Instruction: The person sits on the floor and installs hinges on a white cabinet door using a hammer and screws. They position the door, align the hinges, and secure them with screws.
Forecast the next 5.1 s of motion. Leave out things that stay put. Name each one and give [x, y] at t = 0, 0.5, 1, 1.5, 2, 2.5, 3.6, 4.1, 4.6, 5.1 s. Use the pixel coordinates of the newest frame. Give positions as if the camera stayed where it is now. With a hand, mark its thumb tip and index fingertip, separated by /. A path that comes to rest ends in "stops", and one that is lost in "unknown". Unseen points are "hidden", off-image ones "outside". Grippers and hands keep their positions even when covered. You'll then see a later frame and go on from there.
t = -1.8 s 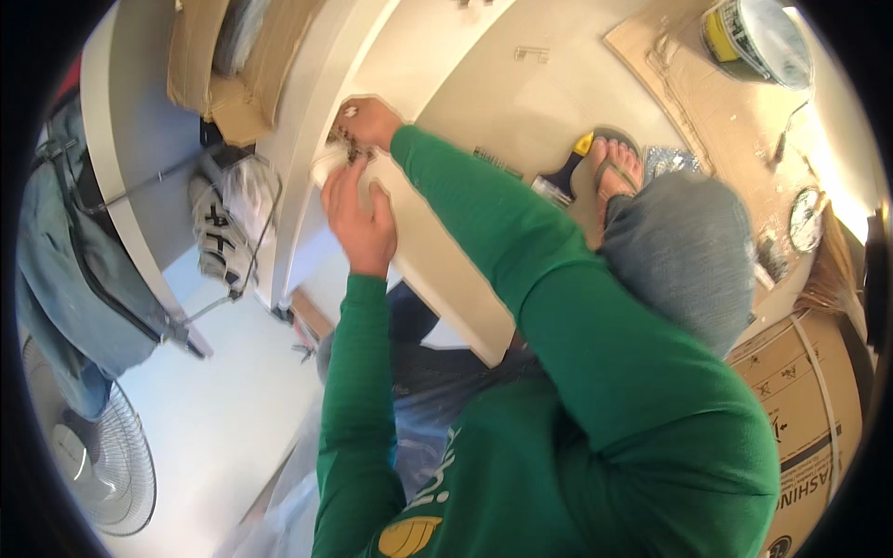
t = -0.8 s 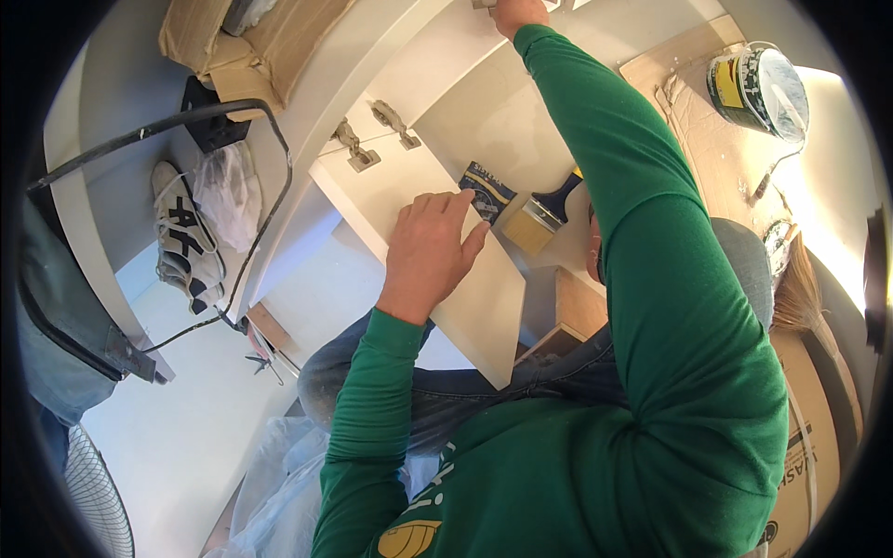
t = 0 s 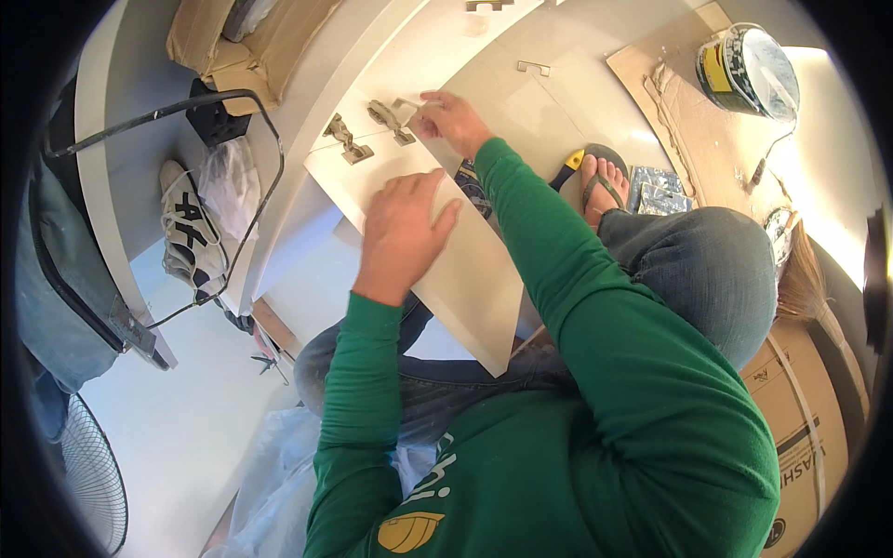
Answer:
U-shaped metal hinge cover: [407, 107] [418, 134] stops
left hand: [454, 204]/[439, 171] [419, 202]/[410, 169] [427, 196]/[415, 165] [426, 197]/[415, 166] [414, 182]/[396, 154] [417, 182]/[400, 153] [422, 187]/[398, 153] [421, 185]/[399, 154] [393, 136]/[389, 138] [392, 142]/[385, 137]
right hand: [422, 104]/[418, 104] [417, 139]/[411, 138] [415, 141]/[411, 142] [410, 141]/[412, 149] [406, 139]/[405, 142] [412, 139]/[413, 144] [407, 141]/[408, 144] stops

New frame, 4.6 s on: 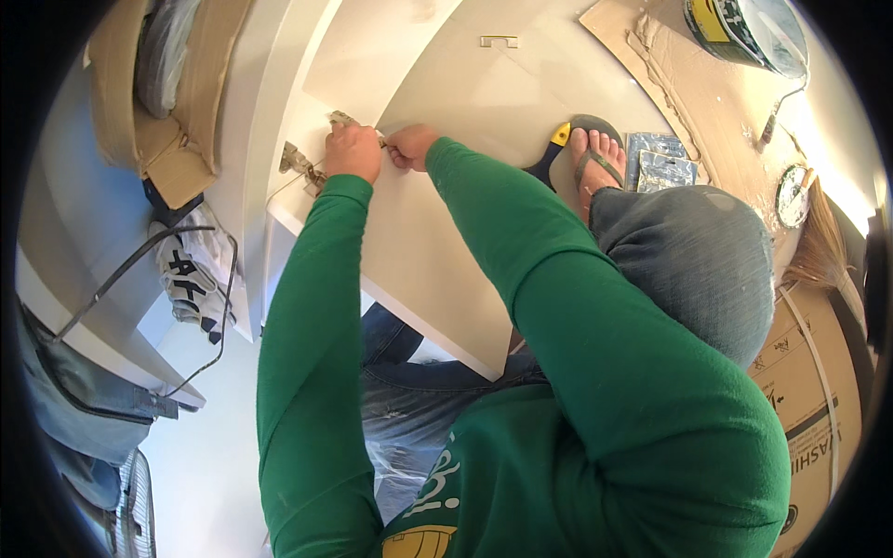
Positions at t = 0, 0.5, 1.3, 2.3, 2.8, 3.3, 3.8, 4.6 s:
U-shaped metal hinge cover: [384, 144] [383, 143] [381, 139] [352, 103] [401, 17] [383, 16] stops
left hand: [364, 141]/[361, 143] [365, 147]/[358, 143] [367, 145]/[360, 142] [350, 118]/[342, 121] [421, 180]/[400, 141] [400, 225]/[380, 186] [408, 220]/[390, 187] [408, 212]/[391, 187]
right hand: [382, 137]/[387, 142] [382, 141]/[385, 149] [381, 137]/[379, 143] [375, 125]/[380, 135] [389, 35]/[396, 39] outside [349, 37]/[349, 43] [353, 106]/[362, 119]

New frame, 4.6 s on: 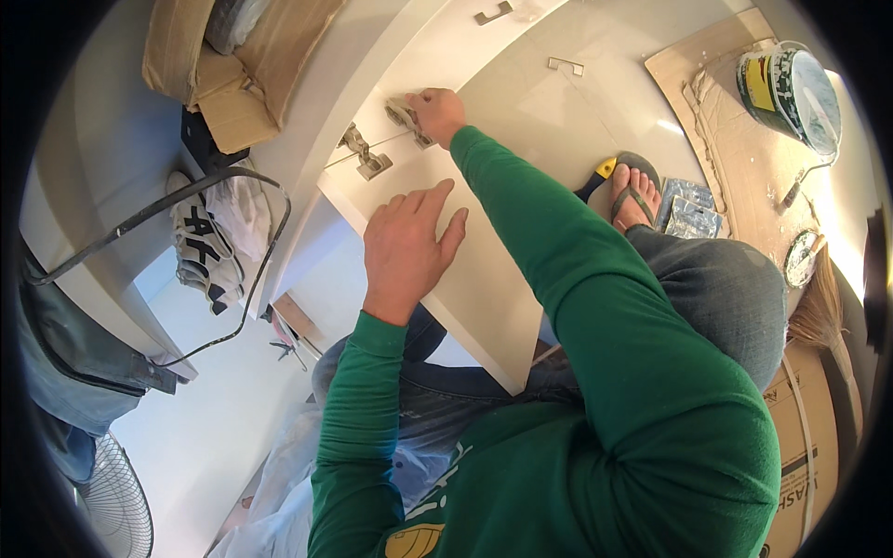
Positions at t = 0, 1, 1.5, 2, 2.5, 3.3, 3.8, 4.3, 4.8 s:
right hand: [406, 98]/[412, 112] [404, 103]/[411, 109] [405, 102]/[406, 106] [405, 102]/[405, 103] [407, 108]/[408, 110] [399, 100]/[411, 111] [403, 104]/[410, 109] [406, 105]/[406, 105] [415, 124]/[409, 120]

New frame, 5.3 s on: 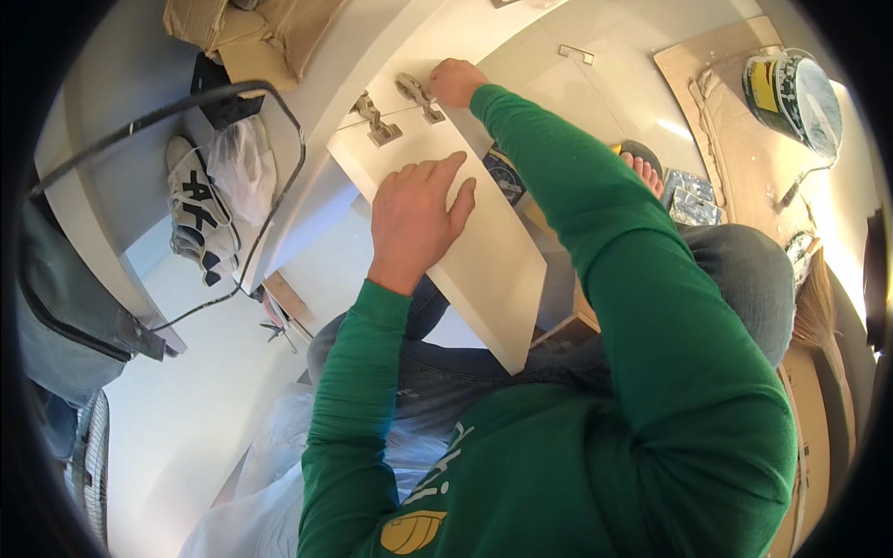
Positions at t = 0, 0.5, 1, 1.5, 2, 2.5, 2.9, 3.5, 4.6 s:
U-shaped metal hinge cover: outside outside outside outside [496, 17] outside outside [478, 31] [499, 77]
U-shaped metal hinge cover: [576, 53] [576, 53] [576, 53] [570, 55] [589, 40] [604, 25] hidden hidden hidden
U-shaped metal hinge cover: hidden outside outside outside outside outside outside [483, 30] [503, 76]
bunch of small metal hinge covers: hidden hidden outside outside outside outside outside outside [502, 83]
left hand: [467, 185]/[458, 159] [450, 171]/[441, 140] [470, 184]/[451, 144] [514, 13]/outside [493, 27]/[486, 16] outside outside [475, 35]/[476, 33] [466, 56]/[496, 51]
right hand: [431, 89]/[431, 90] [522, 154]/[525, 153] [597, 43]/[599, 28] [575, 74]/[577, 59] [586, 42]/[564, 33] [593, 16]/[575, 4] outside outside outside

